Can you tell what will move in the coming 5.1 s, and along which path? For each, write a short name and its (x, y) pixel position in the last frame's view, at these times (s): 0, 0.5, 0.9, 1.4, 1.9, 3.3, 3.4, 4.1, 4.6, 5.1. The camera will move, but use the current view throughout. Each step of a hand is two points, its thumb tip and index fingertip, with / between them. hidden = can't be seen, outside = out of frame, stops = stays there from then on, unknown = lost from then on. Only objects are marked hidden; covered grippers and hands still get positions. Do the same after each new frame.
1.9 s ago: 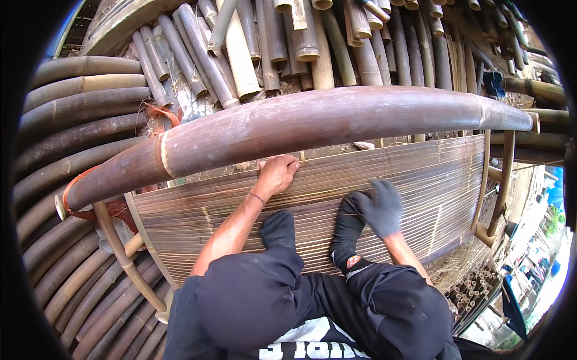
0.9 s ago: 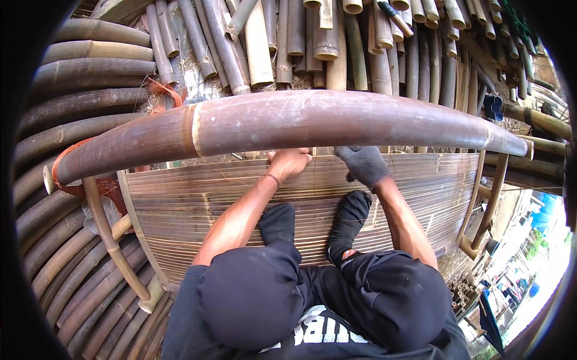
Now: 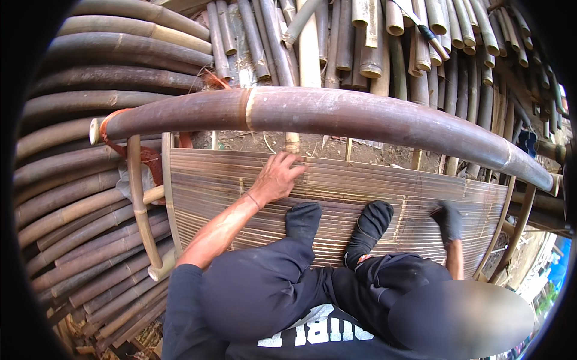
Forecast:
left hand: (290, 175)/(303, 169) (307, 202)/(307, 198) (282, 233)/(284, 228) (245, 199)/(251, 182) (213, 143)/(215, 134) (215, 145)/(218, 150) (216, 143)/(219, 148) (223, 145)/(229, 138) (218, 151)/(222, 154) (225, 152)/(232, 145)
right hand: (441, 203)/(434, 206) (384, 188)/(385, 173) (234, 189)/(237, 189) (279, 201)/(277, 200) (334, 174)/(343, 178) (233, 194)/(243, 191) (230, 194)/(242, 192) (359, 237)/(360, 249) (436, 316)/(453, 309) (240, 156)/(245, 138)

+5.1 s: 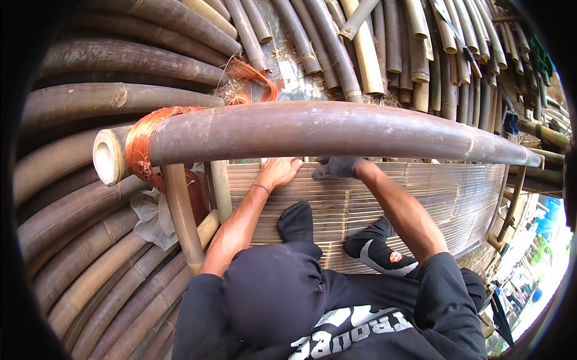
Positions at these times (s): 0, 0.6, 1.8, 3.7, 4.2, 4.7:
long thin bamboo slat: hidden hidden hidden (497, 237) (444, 209) (453, 216)
left hand: (299, 162)/(299, 153) (300, 162)/(300, 154) (303, 161)/(297, 148) (487, 234)/(479, 227) (417, 192)/(409, 183) (243, 204)/(231, 186)
right hand: (324, 165)/(324, 145) (324, 162)/(318, 160) (428, 234)/(429, 234) (466, 232)/(467, 229) (491, 235)/(490, 230) (507, 197)/(505, 193)

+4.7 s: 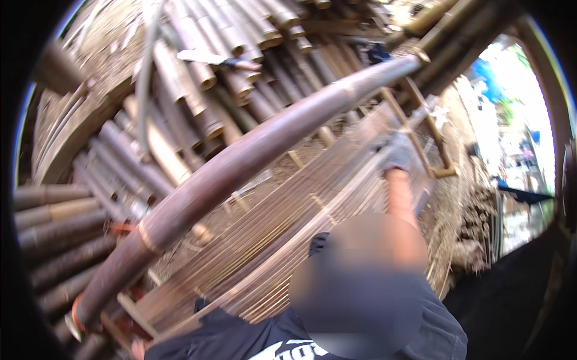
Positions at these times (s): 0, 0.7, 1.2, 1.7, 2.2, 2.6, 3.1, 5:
long thin bamboo slat: (302, 235) (283, 227) (261, 214) (264, 226) (240, 226) (198, 262) (200, 259) (197, 253)
left hand: (151, 323)/(138, 315) (122, 344)/(118, 344) (110, 343)/(108, 350) (120, 333)/(119, 336) (134, 331)/(133, 336) (146, 294)/(150, 304) (149, 286)/(151, 295) (153, 283)/(160, 283)
right hand: (392, 134)/(386, 134) (349, 137)/(348, 140) (335, 137)/(334, 141) (366, 120)/(362, 120) (343, 126)/(346, 121) (298, 162)/(314, 171) (295, 161)/(311, 166) (164, 296)/(154, 274)

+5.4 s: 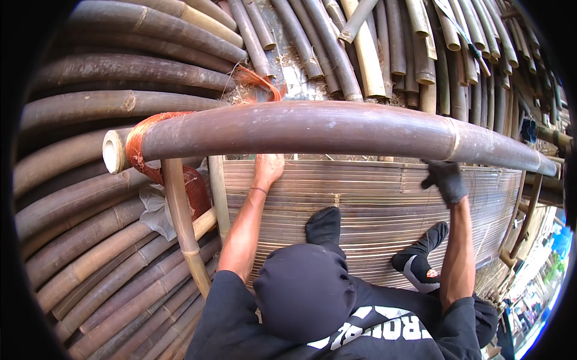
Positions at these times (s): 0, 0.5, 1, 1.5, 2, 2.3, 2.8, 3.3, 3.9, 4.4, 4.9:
left hand: (280, 148)/(278, 144) (286, 154)/(286, 146) (278, 157)/(280, 148) (278, 158)/(281, 152) (284, 155)/(285, 146) (288, 164)/(287, 155) (287, 169)/(289, 159) (283, 168)/(292, 160) (292, 168)/(290, 155) (298, 176)/(295, 154) (304, 179)/(295, 159)
right hand: (416, 165)/(415, 161) (313, 145)/(316, 137) (307, 166)/(312, 161) (300, 177)/(302, 174) (470, 274)/(472, 276) (467, 220)/(472, 210) (311, 161)/(311, 141) unknown

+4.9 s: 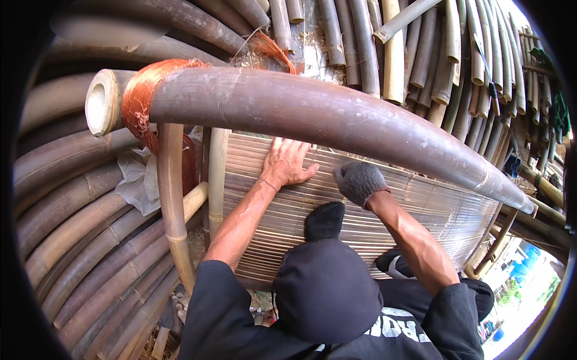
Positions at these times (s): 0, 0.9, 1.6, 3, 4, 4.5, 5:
left hand: (315, 169)/(308, 146) (314, 170)/(303, 146) (331, 238)/(328, 231) (397, 157)/(395, 154) (416, 176)/(407, 174) (414, 178)/(407, 169) (419, 177)/(409, 175)
right hand: (335, 172)/(343, 175) (333, 193)/(338, 195) (437, 287)/(436, 284) (433, 156)/(434, 147) (441, 259)/(447, 258) (425, 199)/(422, 201) (451, 188)/(446, 194)

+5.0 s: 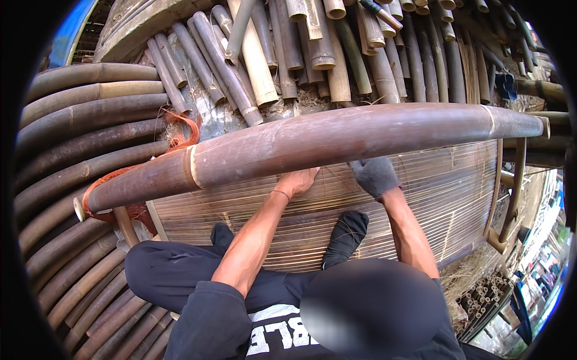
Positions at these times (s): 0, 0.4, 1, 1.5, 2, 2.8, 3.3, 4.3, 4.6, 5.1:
left hand: (317, 167)/(313, 168) (315, 167)/(310, 162) (388, 165)/(396, 159) (395, 167)/(396, 164) (363, 145)/(363, 142) (393, 160)/(389, 162) (378, 144)/(371, 147) (381, 153)/(374, 151) (380, 153)/(374, 152) (379, 154)/(374, 157)
right hand: (350, 163)/(353, 172) (334, 196)/(337, 201) (417, 279)/(423, 279) (400, 179)/(403, 175) (434, 138)/(433, 139) (402, 164)/(402, 152) (476, 268)/(471, 272) (396, 169)/(396, 174) (451, 153)/(444, 154) (400, 185)/(396, 197)

